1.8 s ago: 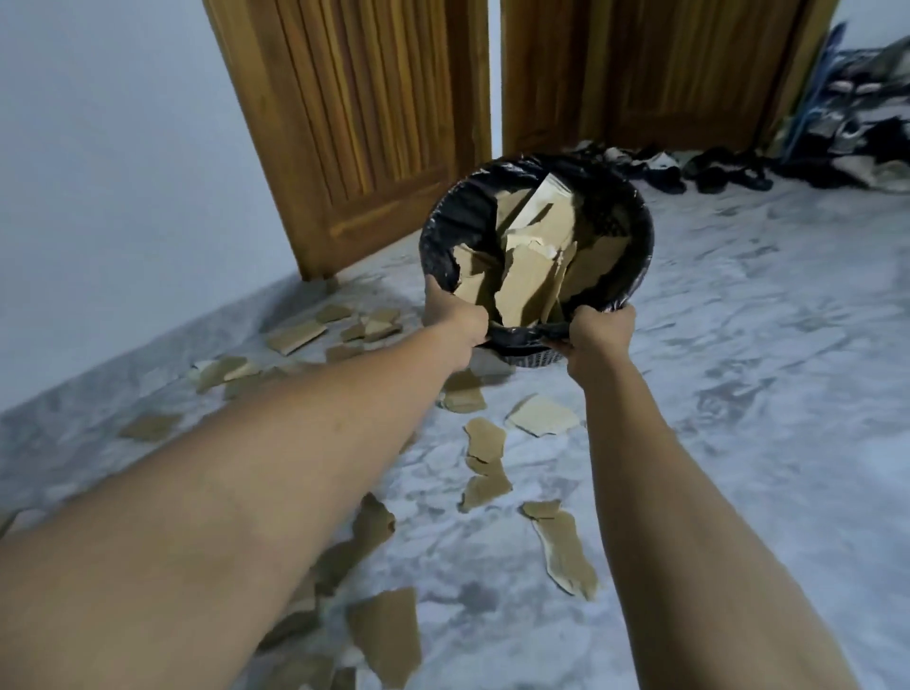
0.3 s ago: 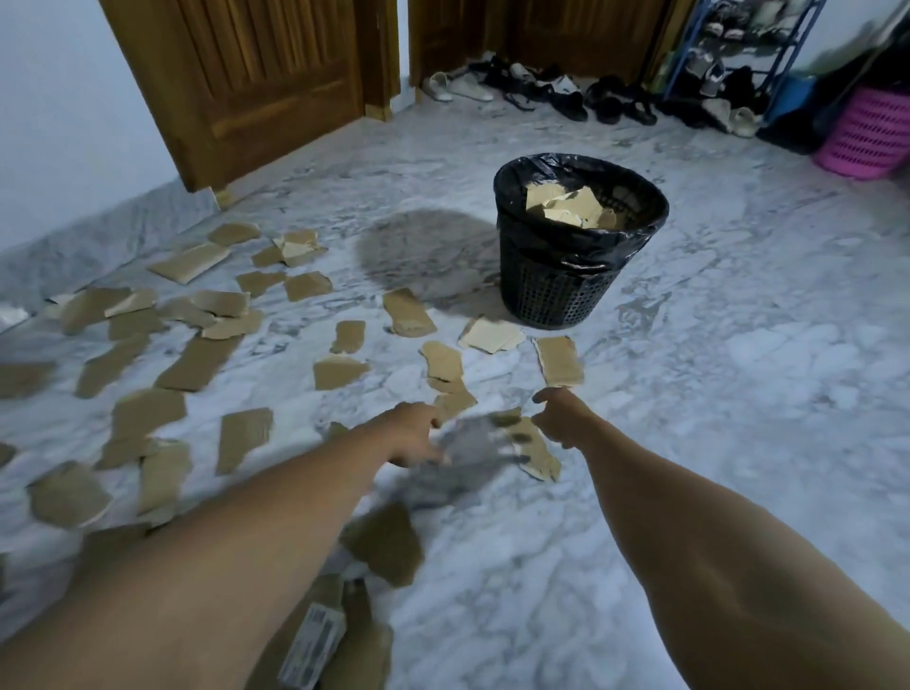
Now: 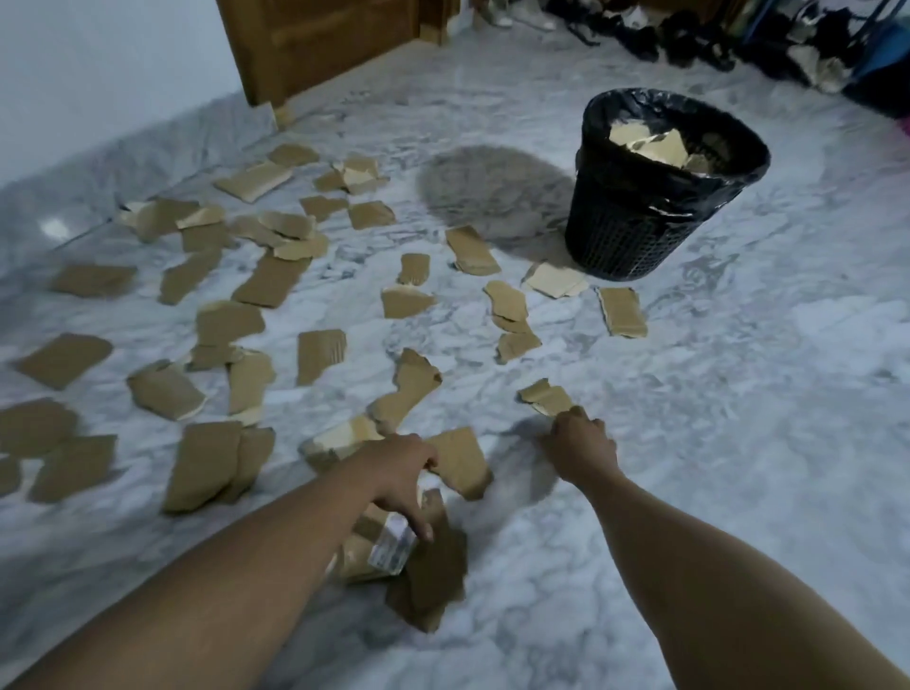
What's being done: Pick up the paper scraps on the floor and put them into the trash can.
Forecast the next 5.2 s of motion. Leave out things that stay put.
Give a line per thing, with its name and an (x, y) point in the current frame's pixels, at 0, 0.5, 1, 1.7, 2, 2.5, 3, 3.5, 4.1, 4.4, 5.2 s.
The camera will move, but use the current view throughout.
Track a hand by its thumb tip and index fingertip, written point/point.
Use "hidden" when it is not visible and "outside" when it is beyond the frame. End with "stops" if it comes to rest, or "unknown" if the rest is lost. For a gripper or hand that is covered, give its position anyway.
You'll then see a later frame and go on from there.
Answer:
bunch of cardboard scraps with white label: (375, 543) (383, 527) (430, 553) (350, 471) (353, 467) (408, 400) (428, 404) (437, 394) (444, 379) stops
bunch of brown cardboard scraps: (552, 404) (512, 437) (443, 454) (418, 528) (418, 530) (444, 527) (525, 378) (505, 342) (515, 304) (497, 304) (604, 313)
left hand: (434, 539)/(433, 460) (396, 526)/(388, 479) (440, 565)/(438, 494) (375, 473)/(320, 445) (368, 475)/(318, 428) (430, 397)/(379, 387) (442, 411)/(406, 365) (448, 396)/(420, 342) (457, 378)/(420, 345) (456, 376)/(415, 346) (454, 373)/(409, 346)
right hand: (552, 437)/(557, 435) (523, 452)/(536, 445) (462, 470)/(477, 451) (420, 542)/(435, 503) (421, 534)/(433, 499) (449, 510)/(463, 482) (522, 379)/(532, 384) (504, 343)/(515, 346) (502, 299)/(520, 306) (492, 310)/(504, 306) (595, 315)/(615, 322)

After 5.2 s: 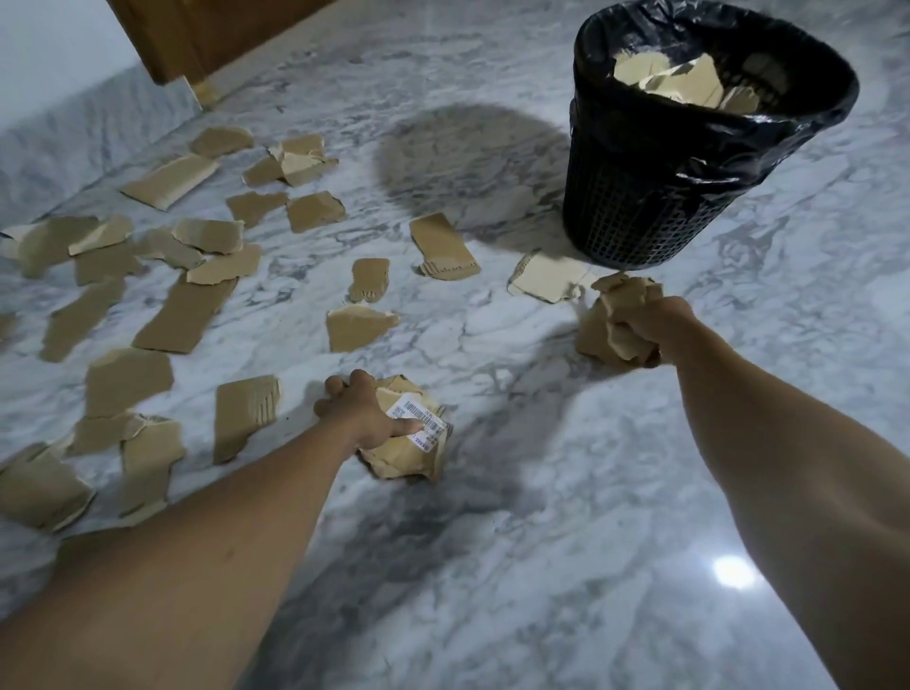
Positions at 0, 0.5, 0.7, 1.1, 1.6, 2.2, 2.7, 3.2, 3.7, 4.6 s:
bunch of cardboard scraps with white label: (405, 428) (436, 406) (521, 322) (564, 276) (537, 358) outside (783, 34) (734, 51) hidden hidden
bunch of brown cardboard scraps: (619, 322) (610, 373) (620, 364) (619, 353) (629, 351) outside (889, 33) (829, 49) hidden hidden
large bunch of brown cardboard scraps: (98, 578) (98, 578) (98, 578) (98, 578) (98, 578) (98, 578) (98, 578) (98, 578) (98, 578) outside
left hand: (421, 424)/(365, 385) (454, 399)/(401, 353) (530, 312)/(480, 293) (575, 267)/(517, 238) (522, 347)/(492, 328) (642, 20)/outside (728, 23)/outside (232, 151)/(198, 117) outside outside
right hand: (607, 324)/(634, 327) (596, 372)/(612, 374) (599, 378)/(621, 372) (595, 372)/(627, 369) (605, 367)/(624, 358) outside/(793, 3) (747, 79)/(733, 82) (322, 166)/(337, 161) outside/(53, 535) outside

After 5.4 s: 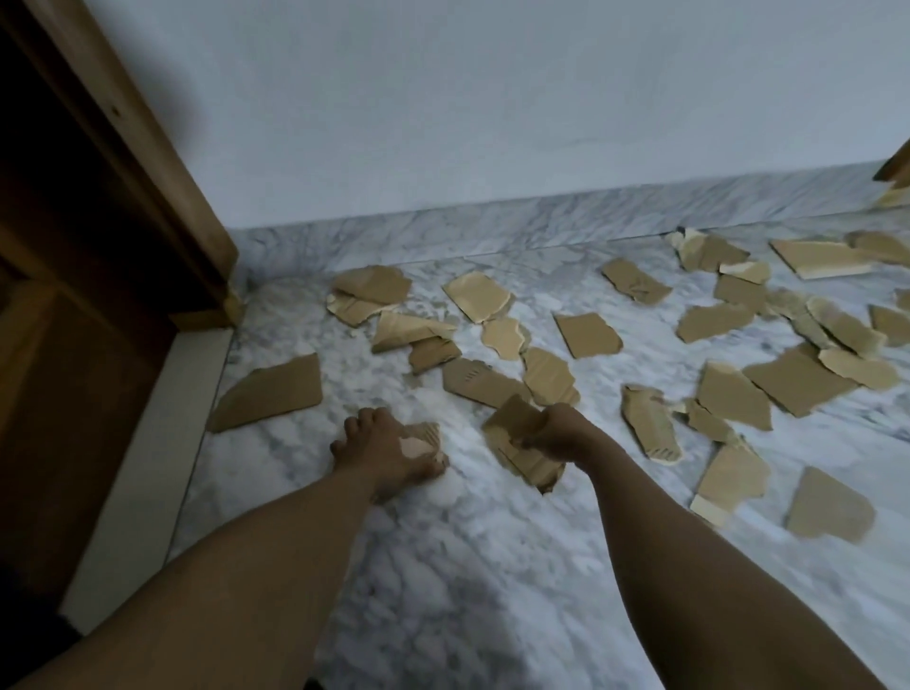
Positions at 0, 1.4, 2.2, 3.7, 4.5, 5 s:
bunch of brown and pale cardboard scraps: (414, 448) (358, 404) (374, 362) (340, 342) (360, 350) (493, 370)
large bunch of brown cardboard scraps: (523, 442) (441, 405) (468, 375) (385, 317) (458, 299) (564, 381)
left hand: (447, 460)/(389, 423) (372, 426)/(356, 364) (391, 379)/(375, 318) (367, 358)/(348, 306) (380, 355)/(342, 317) (518, 365)/(485, 333)
right hand: (515, 445)/(530, 439) (437, 395)/(447, 388) (451, 359)/(464, 355) (372, 314)/(399, 303) (448, 309)/(469, 289) (551, 359)/(572, 367)

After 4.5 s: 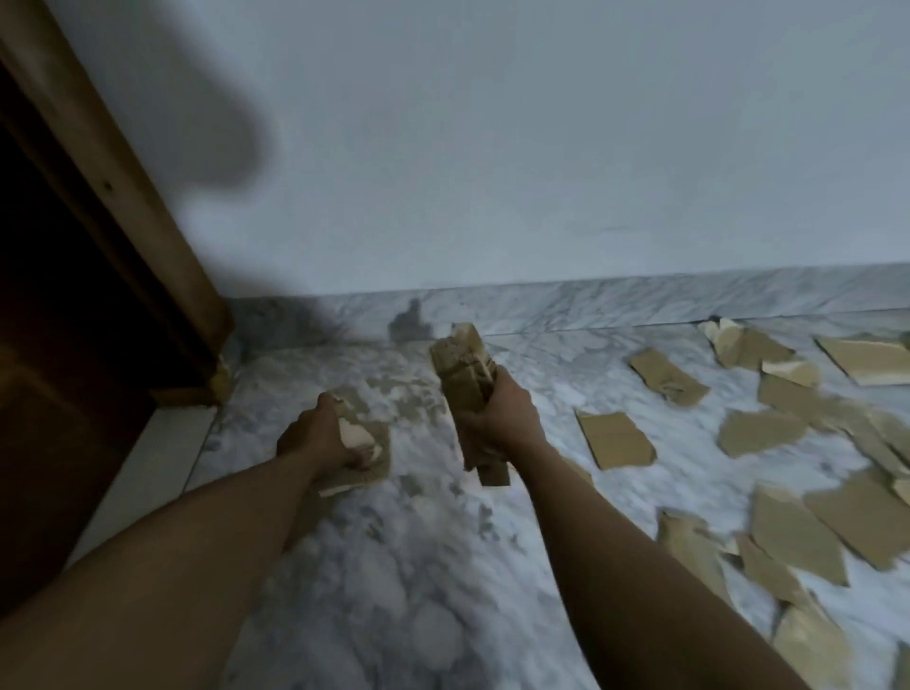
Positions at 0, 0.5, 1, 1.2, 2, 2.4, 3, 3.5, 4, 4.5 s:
bunch of brown and pale cardboard scraps: (353, 452) (493, 482) (447, 523) (478, 528) (646, 612) (554, 619) (662, 574) (689, 571) (727, 610) outside
large bunch of brown cardboard scraps: (469, 398) (580, 501) (519, 565) (628, 638) outside (661, 647) (885, 680) (845, 674) outside outside
left hand: (375, 455)/(338, 404) (535, 474)/(497, 429) (485, 487)/(434, 461) (521, 513)/(465, 469) (669, 629)/(640, 539) (594, 652)/(568, 559) (749, 598)/(666, 511) (779, 589)/(694, 499) (812, 628)/(742, 555) outside
right hand: (457, 412)/(482, 387) (578, 483)/(600, 487) (526, 552)/(553, 534) (641, 618)/(657, 631) outside (668, 636)/(686, 600) outside outside outside outside

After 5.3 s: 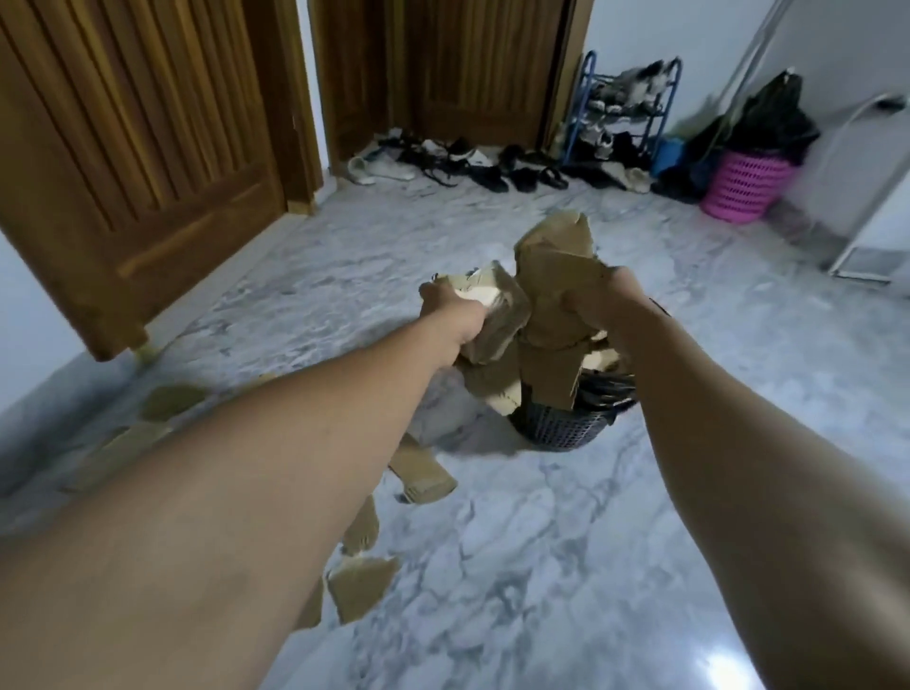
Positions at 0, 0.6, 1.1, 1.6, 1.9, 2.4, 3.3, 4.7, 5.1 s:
bunch of brown and pale cardboard scraps: (488, 330) (565, 338) (553, 328) (548, 330) (545, 331) (545, 331) hidden hidden hidden
large bunch of brown cardboard scraps: (557, 302) (595, 333) (577, 334) (590, 327) (590, 327) (590, 327) hidden hidden hidden
stack of flat cardboard scraps: hidden hidden hidden (295, 598) (295, 598) (289, 594) (232, 570) (230, 657) (234, 639)
bunch of torn corrugated cardboard scraps: (361, 586) (361, 586) (361, 586) (361, 586) (361, 586) (362, 583) (363, 529) (252, 567) (269, 521)
left hand: (483, 305)/(436, 291) (562, 349)/(560, 310) (564, 353)/(556, 359) (480, 324)/(467, 318) (388, 391)/(364, 385) (290, 623)/(283, 555) (240, 553)/(198, 536) (227, 646)/(203, 618) (230, 643)/(199, 620)
right hand: (569, 297)/(575, 291) (634, 286)/(653, 292) (590, 325)/(604, 329) (524, 314)/(522, 298) (417, 362)/(417, 339) (361, 584)/(334, 561) (356, 525)/(352, 505) (223, 600)/(234, 559) (236, 541)/(244, 511)

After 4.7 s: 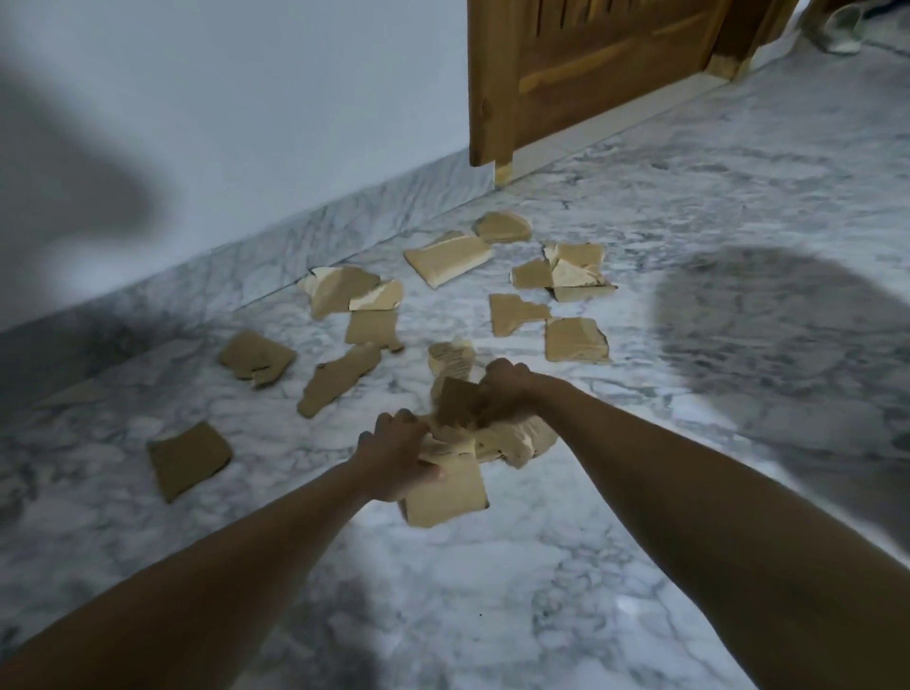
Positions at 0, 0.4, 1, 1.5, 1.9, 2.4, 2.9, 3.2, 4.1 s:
stack of flat cardboard scraps: (444, 478) (452, 466) (313, 467) (245, 452) (262, 403) (277, 394) (270, 395) (269, 394) (307, 352)
bunch of torn corrugated cardboard scraps: (495, 421) (532, 392) (456, 391) (386, 390) (352, 390) (358, 400) (359, 359) (362, 374) (398, 359)
left hand: (449, 473)/(442, 432) (450, 470)/(438, 429) (302, 460)/(280, 467) (241, 442)/(190, 423) (239, 391)/(246, 366) (259, 382)/(273, 325) (246, 391)/(260, 338) (253, 379)/(257, 348) (292, 347)/(299, 311)
right hand: (464, 431)/(485, 402) (499, 389)/(517, 366) (426, 371)/(437, 371) (374, 399)/(373, 390) (334, 408)/(336, 389) (332, 403)/(344, 364) (328, 355)/(353, 334) (340, 367)/(370, 341) (366, 369)/(393, 341)

